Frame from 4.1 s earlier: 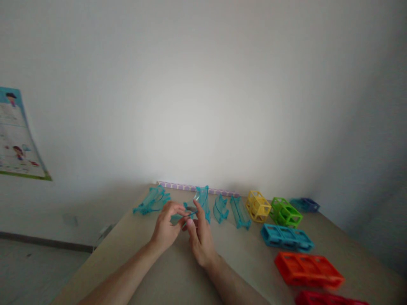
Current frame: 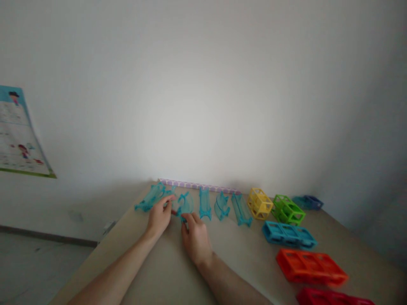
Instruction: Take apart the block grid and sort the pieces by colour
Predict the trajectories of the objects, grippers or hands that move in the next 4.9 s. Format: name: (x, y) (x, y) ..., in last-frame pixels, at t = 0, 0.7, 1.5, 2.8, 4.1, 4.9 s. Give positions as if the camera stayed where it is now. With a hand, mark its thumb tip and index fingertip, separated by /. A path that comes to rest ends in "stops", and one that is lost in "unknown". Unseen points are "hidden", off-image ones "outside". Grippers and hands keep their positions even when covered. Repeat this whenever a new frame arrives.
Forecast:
curved translucent blue track piece: hidden (167, 195) (203, 203) (187, 208) (193, 205) (186, 219)
curved translucent blue track piece: hidden hidden (157, 191) (156, 185) (187, 201) (181, 217)
left hand: (172, 199)/(175, 196) (173, 205)/(177, 199) (169, 200)/(171, 199) (154, 193)/(155, 193) (181, 208)/(172, 212) (183, 215)/(187, 217)
right hand: (187, 224)/(180, 217) (185, 228)/(184, 211) (197, 219)/(190, 213) (189, 220)/(183, 220) (189, 220)/(187, 219) (192, 219)/(190, 219)

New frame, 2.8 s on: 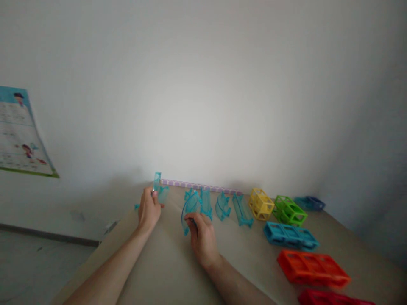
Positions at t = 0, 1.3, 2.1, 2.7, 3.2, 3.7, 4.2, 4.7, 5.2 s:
curved translucent blue track piece: (188, 208) (194, 206) (187, 219) (188, 205) (172, 203) (171, 204) (176, 211) (176, 211) (172, 202)
curved translucent blue track piece: (157, 185) (188, 201) (182, 217) (186, 203) (172, 199) (171, 201) (176, 207) (176, 207) (172, 199)
left hand: (156, 193)/(156, 193) (182, 208)/(173, 212) (184, 215)/(188, 217) (181, 207)/(182, 209) (168, 202)/(171, 199) (165, 202)/(164, 196) (165, 204)/(170, 200) (159, 206)/(155, 198) (155, 203)/(146, 202)
right hand: (190, 220)/(184, 220) (190, 220)/(188, 219) (193, 219)/(191, 219) (195, 218)/(194, 213) (195, 218)/(190, 218) (193, 219)/(188, 222) (193, 219)/(188, 222) (192, 221)/(186, 222) (167, 230)/(164, 213)

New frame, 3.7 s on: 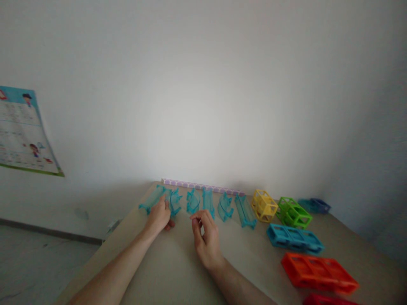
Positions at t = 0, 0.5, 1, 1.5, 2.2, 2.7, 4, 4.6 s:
straight translucent blue track piece: (151, 198) (151, 198) (153, 196) (149, 194) (191, 199) (191, 214) (191, 219) hidden
straight translucent blue track piece: (161, 198) (161, 198) (163, 197) (158, 195) (201, 200) (206, 213) (194, 219) hidden
left hand: (168, 201)/(167, 196) (167, 204)/(172, 200) (162, 206)/(158, 198) (158, 203)/(149, 202) (192, 216)/(191, 202) (194, 216)/(189, 217) (192, 215)/(185, 221) unknown
right hand: (196, 219)/(191, 223) (196, 220)/(191, 222) (195, 221)/(189, 223) (170, 230)/(167, 213) (194, 240)/(201, 215) (200, 222)/(195, 220) (197, 229)/(199, 209) (198, 229)/(196, 209)

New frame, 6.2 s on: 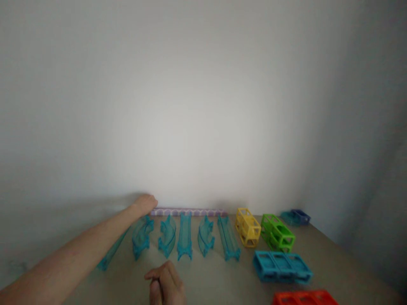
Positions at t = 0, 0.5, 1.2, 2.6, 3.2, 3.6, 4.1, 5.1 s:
purple and white snake puzzle: (188, 212) (183, 198) (147, 185) (198, 210) (219, 195) (218, 198) (229, 187) (199, 215)
left hand: (158, 210)/(155, 208) (145, 198)/(145, 199) (167, 239)/(170, 235) (184, 303)/(190, 300) (187, 280)/(188, 295) (185, 283)/(190, 292) (186, 267)/(184, 290) outside

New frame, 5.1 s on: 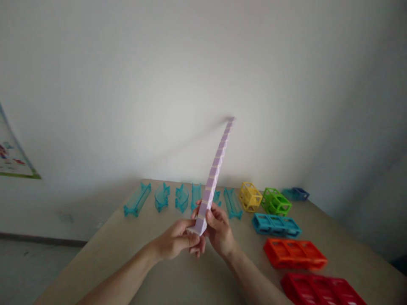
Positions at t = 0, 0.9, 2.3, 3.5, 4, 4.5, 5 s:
purple and white snake puzzle: (214, 174) (222, 169) (225, 153) (217, 169) (250, 180) (251, 180) (237, 180)
left hand: (201, 239)/(206, 239) (199, 228)/(207, 234) (201, 230)/(198, 231) (199, 233)/(202, 229) (194, 212)/(202, 226) (194, 214)/(202, 225) (190, 211)/(199, 222)
right hand: (209, 210)/(199, 206) (208, 211)/(202, 207) (201, 212)/(200, 214) (208, 208)/(200, 206) (212, 206)/(213, 197) (214, 202)/(216, 199) (202, 211)/(210, 202)

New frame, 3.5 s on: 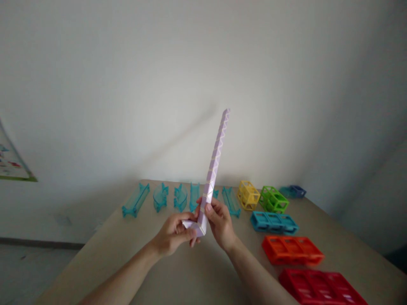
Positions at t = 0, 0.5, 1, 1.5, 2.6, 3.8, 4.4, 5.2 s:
purple and white snake puzzle: (214, 168) (246, 178) (248, 178) (235, 179) (256, 169) (268, 172) (242, 149) (219, 179)
left hand: (198, 232)/(200, 227) (192, 211)/(200, 225) (192, 213)/(201, 224) (188, 210)/(197, 221) (195, 219)/(199, 224) (191, 209)/(197, 224) (194, 213)/(194, 231) (192, 210)/(195, 227)
right hand: (205, 207)/(198, 204) (210, 204)/(210, 196) (212, 200)/(213, 198) (200, 209)/(208, 200) (206, 203)/(216, 195) (199, 213)/(206, 201) (198, 213)/(204, 200) (202, 209)/(199, 202)

